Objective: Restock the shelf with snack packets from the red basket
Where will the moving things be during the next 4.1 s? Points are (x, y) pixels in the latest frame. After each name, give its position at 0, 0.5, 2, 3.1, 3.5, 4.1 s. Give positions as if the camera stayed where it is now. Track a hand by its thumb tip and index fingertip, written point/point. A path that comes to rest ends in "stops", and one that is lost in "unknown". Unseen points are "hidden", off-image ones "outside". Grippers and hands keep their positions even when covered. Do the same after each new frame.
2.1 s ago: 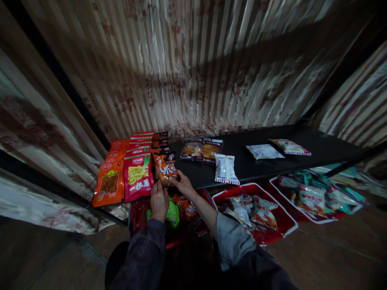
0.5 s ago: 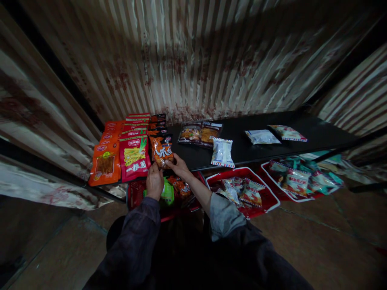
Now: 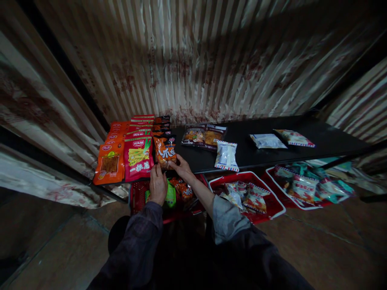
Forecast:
left hand: (163, 174)/(160, 164) (164, 174)/(161, 160) (164, 178)/(167, 165) (165, 180)/(166, 171) stops
right hand: (169, 162)/(170, 155) (168, 161)/(171, 151) (167, 160)/(170, 152) (167, 159)/(170, 152) (167, 160)/(170, 152) (168, 153)/(171, 146)

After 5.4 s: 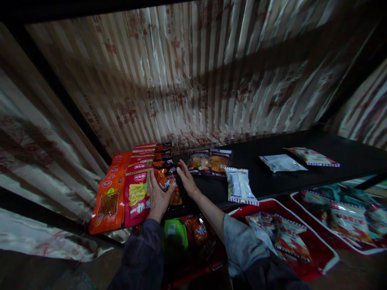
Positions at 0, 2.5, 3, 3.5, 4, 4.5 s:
left hand: (172, 184)/(153, 171) (167, 177)/(154, 172) (166, 176)/(152, 171) (167, 177)/(152, 171) (165, 186)/(156, 178) (164, 188)/(154, 179)
right hand: (178, 169)/(180, 160) (175, 150)/(166, 155) (174, 149)/(167, 153) (180, 172)/(178, 164) (173, 177)/(175, 168) (170, 182)/(180, 171)

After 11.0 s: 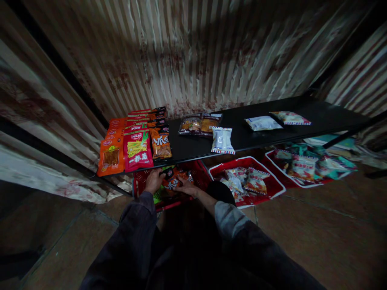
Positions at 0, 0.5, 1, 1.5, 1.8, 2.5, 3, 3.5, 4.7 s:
orange and black snack packet: (172, 181) (171, 184) (171, 193) (170, 198) (170, 199) (171, 197) (173, 188) (172, 185) (170, 181)
left hand: (163, 175)/(163, 173) (158, 177)/(157, 174) (156, 179)/(155, 180) (157, 174)/(154, 176) (159, 175)/(157, 176) (159, 174)/(158, 174) (164, 183)/(166, 180) (164, 183)/(164, 180) (165, 179)/(165, 175)
right hand: (173, 190)/(173, 177) (174, 190)/(174, 182) (176, 197)/(173, 189) (178, 189)/(174, 181) (176, 179)/(175, 175) (179, 171)/(181, 172) (181, 163)/(184, 164) (180, 157)/(181, 161) (174, 166)/(173, 168)

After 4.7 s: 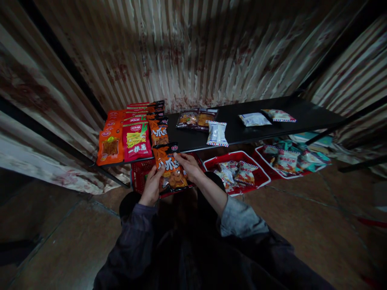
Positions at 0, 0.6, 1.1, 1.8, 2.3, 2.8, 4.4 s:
orange and black snack packet: (170, 168) (174, 158) (173, 157) (158, 148) (159, 147) (161, 145) (161, 166)
left hand: (166, 165)/(165, 163) (172, 175)/(170, 169) (174, 178)/(171, 170) (163, 170)/(159, 164) (163, 171)/(160, 164) unknown
right hand: (174, 154)/(172, 156) (179, 145)/(179, 149) (177, 142)/(178, 147) (171, 163)/(170, 158) (173, 164)/(172, 158) (176, 164)/(175, 154) (171, 195)/(168, 200)

